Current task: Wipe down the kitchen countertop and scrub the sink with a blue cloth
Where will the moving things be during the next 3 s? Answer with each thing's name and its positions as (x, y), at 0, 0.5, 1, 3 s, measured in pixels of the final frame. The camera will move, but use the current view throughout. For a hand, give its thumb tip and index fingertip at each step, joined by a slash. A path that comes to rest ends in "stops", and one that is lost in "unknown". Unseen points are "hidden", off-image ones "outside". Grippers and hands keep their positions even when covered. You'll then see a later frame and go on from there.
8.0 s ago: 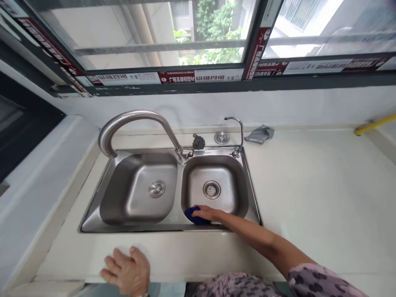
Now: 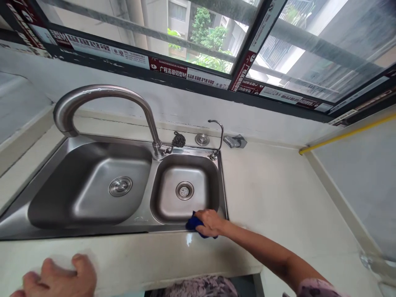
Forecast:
blue cloth: (196, 224) (182, 220) (202, 188) (191, 220)
right hand: (196, 228)/(197, 222) (180, 220)/(179, 219) (200, 191)/(196, 190) (190, 223)/(190, 222)

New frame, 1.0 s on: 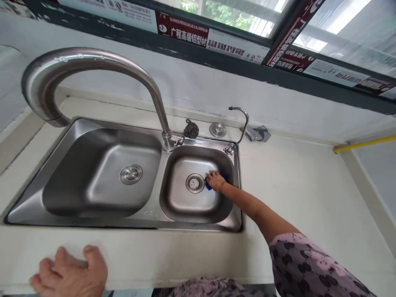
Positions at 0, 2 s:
blue cloth: (212, 181) (201, 217)
left hand: (94, 249)/(57, 253) (94, 248)/(71, 241)
right hand: (210, 185)/(205, 182) (199, 220)/(199, 218)

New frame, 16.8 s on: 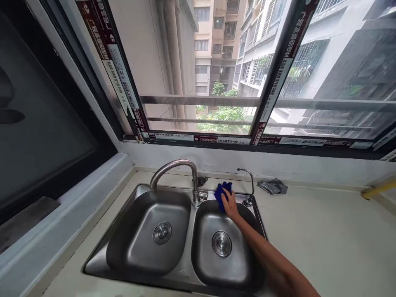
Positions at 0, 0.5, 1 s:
blue cloth: (222, 194) (208, 197) (196, 212)
right hand: (222, 195)/(221, 191) (204, 206)/(204, 200) (195, 221)/(194, 211)

